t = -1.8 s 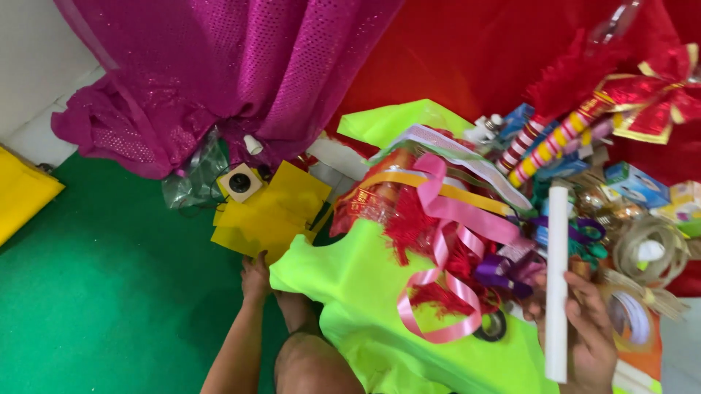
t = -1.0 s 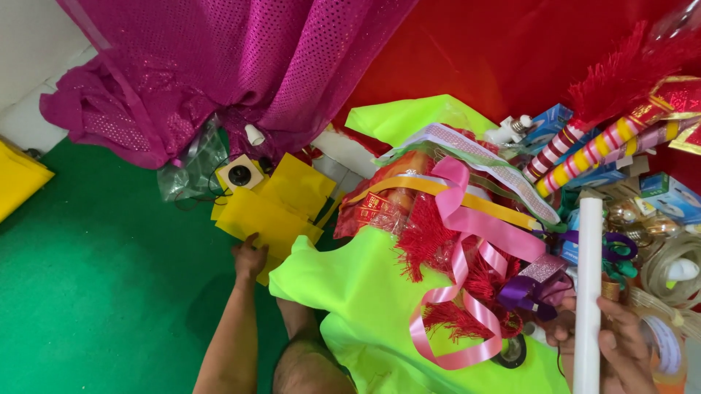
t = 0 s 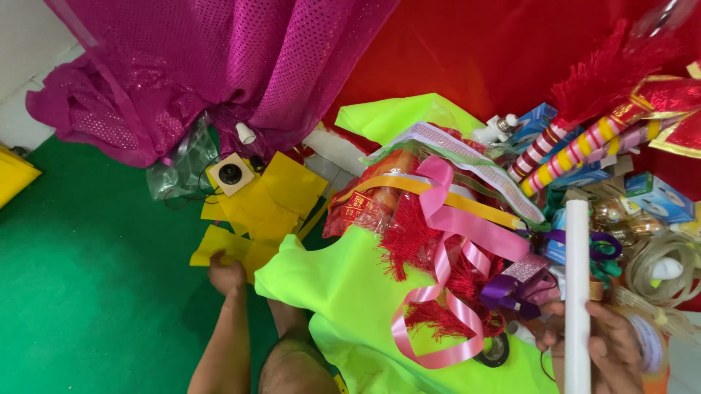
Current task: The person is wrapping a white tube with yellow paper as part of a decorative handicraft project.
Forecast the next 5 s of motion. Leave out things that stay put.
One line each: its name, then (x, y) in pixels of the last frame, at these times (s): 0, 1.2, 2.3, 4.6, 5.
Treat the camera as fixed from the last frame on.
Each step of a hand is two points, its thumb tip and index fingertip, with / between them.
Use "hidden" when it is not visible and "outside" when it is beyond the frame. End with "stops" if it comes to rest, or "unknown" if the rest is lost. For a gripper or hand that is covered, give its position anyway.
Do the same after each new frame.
yellow paper sheet: (233, 252) outside (689, 373) outside outside
long white tube: (577, 298) outside outside outside outside
left hand: (231, 263)/(223, 251) outside outside/(667, 279) outside (604, 372)/(593, 365)
right hand: (596, 345)/(589, 308) outside outside/(656, 369) outside outside

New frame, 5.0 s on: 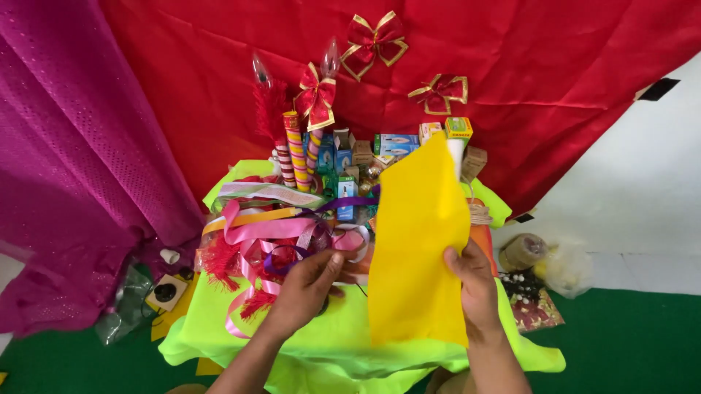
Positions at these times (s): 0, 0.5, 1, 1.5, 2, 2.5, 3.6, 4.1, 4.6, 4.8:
yellow paper sheet: (419, 246) (343, 238) (353, 232) (328, 234) (325, 220) (344, 226) (327, 245) (319, 218) (321, 212) (331, 213)
long white tube: (458, 208) (426, 241) (359, 252) (366, 246) (356, 254) (348, 264) (343, 261) (304, 231) stops
left hand: (341, 262)/(359, 263) (313, 238)/(329, 234) (336, 243)/(351, 227) (306, 253)/(336, 234) (340, 263)/(337, 229) (335, 249)/(326, 241) (308, 243)/(313, 216) (276, 234)/(281, 232) (279, 236)/(281, 228) (291, 235)/(293, 225)
right hand: (451, 256)/(440, 234) (429, 253)/(411, 241) (361, 287)/(372, 247) (371, 281)/(375, 246) (366, 286)/(366, 259) (373, 279)/(372, 258) (366, 301)/(343, 271) (404, 265)/(411, 235) (389, 267)/(402, 249) (399, 257)/(396, 248)

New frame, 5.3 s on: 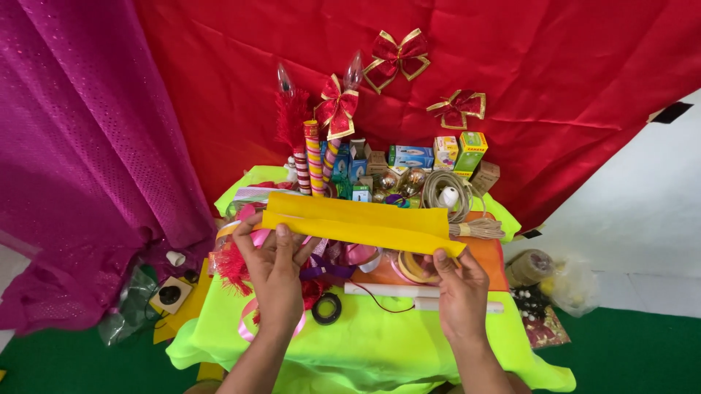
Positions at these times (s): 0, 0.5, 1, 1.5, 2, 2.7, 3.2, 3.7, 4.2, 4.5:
yellow paper sheet: (359, 223) (368, 229) (376, 221) (376, 224) (386, 229) (378, 231) (329, 226) (325, 232) (354, 222) (387, 252)
long white tube: hidden hidden hidden (378, 238) (374, 242) (367, 247) (323, 246) (323, 251) (330, 235) (368, 256)
left hand: (281, 229)/(267, 215) (281, 222)/(288, 223) (302, 231)/(286, 228) (306, 236)/(285, 209) (302, 236)/(306, 218) (344, 244)/(344, 230) (312, 239)/(318, 227) (316, 240)/(311, 219) (330, 229)/(311, 215) (334, 257)/(328, 251)
right hand: (441, 255)/(435, 248) (449, 253)/(445, 244) (468, 248)/(463, 245) (457, 251)/(452, 247) (452, 252)/(448, 249) (438, 258)/(435, 249) (373, 301)/(371, 290) (365, 304)/(362, 277) (383, 294)/(382, 281) (443, 284)/(447, 276)

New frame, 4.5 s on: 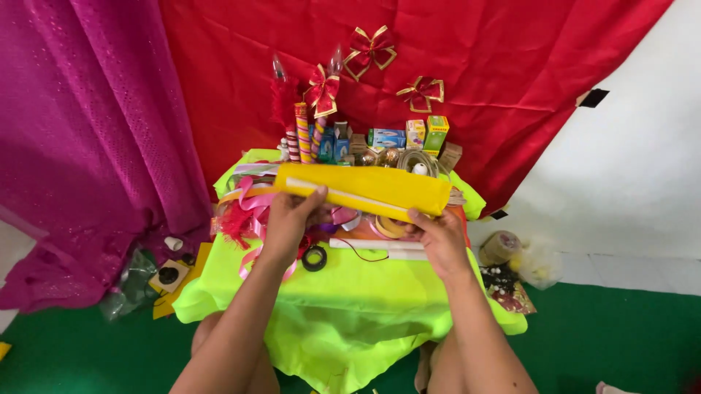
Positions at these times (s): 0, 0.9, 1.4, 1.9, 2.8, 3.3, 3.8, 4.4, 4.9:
yellow paper sheet: (364, 190) (368, 256) (362, 253) (346, 266) (268, 247) (234, 276) (355, 332) (396, 313) (396, 307)
long white tube: (350, 198) (362, 272) (361, 270) (347, 277) (385, 270) (390, 262) stops
left hand: (322, 191)/(318, 191) (308, 268)/(307, 263) (304, 262)/(305, 254) (293, 275)/(294, 256) (205, 257)/(219, 245) (208, 266)/(223, 252) (373, 307)/(377, 293) (388, 288)/(388, 270) (386, 293)/(386, 267)
right hand: (408, 216)/(412, 211) (423, 273)/(422, 264) (427, 268)/(433, 246) (398, 288)/(399, 268) (426, 282)/(429, 264) (433, 248)/(437, 236) (430, 245)/(430, 234) (440, 258)/(436, 251) (438, 250)/(434, 246)

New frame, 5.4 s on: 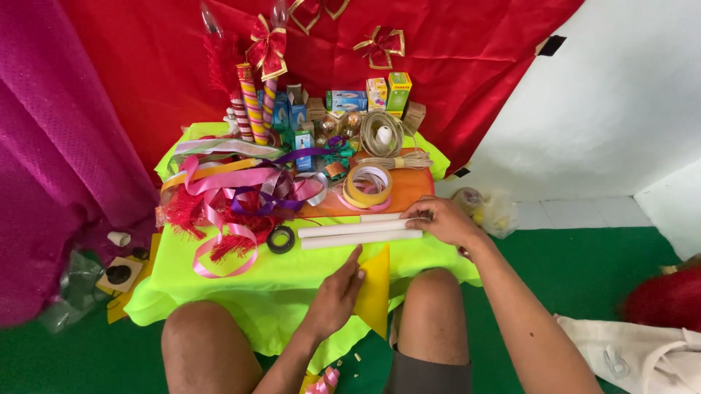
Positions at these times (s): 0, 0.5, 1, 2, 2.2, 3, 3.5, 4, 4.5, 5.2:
yellow paper sheet: (375, 290) (372, 292) (341, 280) (312, 283) (278, 268) (270, 267) (279, 282) (307, 294) (311, 286) (331, 306)
long white tube with wire: (358, 228) (361, 227) (361, 227) (361, 227) (361, 227) (361, 227) (375, 225) (325, 290) (330, 306) (334, 334)
short white tube: (389, 218) (400, 214) (390, 211) (353, 249) (379, 210) (388, 242) stops
left hand: (362, 275)/(360, 248) (360, 276)/(359, 251) (322, 253)/(330, 260) (300, 272)/(292, 247) (245, 247)/(242, 239) (244, 260)/(243, 246) (235, 270)/(248, 257) (247, 281)/(292, 252) (273, 299)/(288, 281) (306, 343)/(291, 257)
right hand: (412, 226)/(406, 220) (433, 221)/(421, 210) (423, 223)/(414, 207) (385, 245)/(386, 229) (403, 215)/(406, 203) (416, 226)/(415, 218) (433, 246)/(436, 234) (370, 365)/(363, 357) (385, 385)/(379, 382) (376, 385)/(368, 374)

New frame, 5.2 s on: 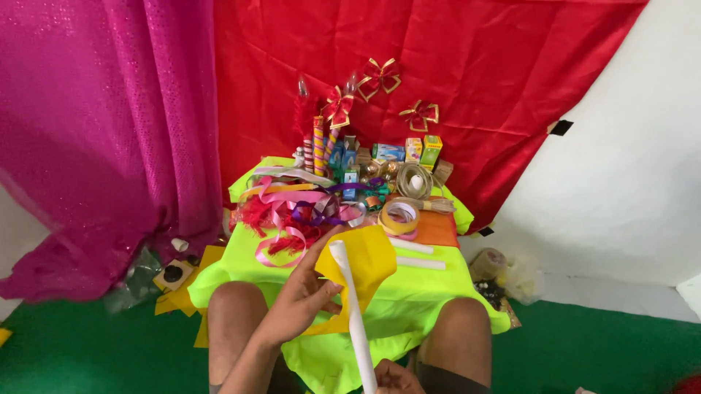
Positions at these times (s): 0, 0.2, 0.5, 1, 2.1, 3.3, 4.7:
yellow paper sheet: (361, 268) (363, 266) (368, 248) (345, 266) (373, 271) (382, 275) (376, 269)
long white tube with wire: (355, 317) (355, 314) (380, 309) (346, 297) (372, 293) (383, 289) (373, 287)
left hand: (341, 290)/(340, 231) (337, 276)/(339, 238) (327, 261)/(326, 224) (275, 270)/(273, 251) (294, 274)/(289, 248) (291, 269)/(299, 252) (290, 277)/(282, 263)

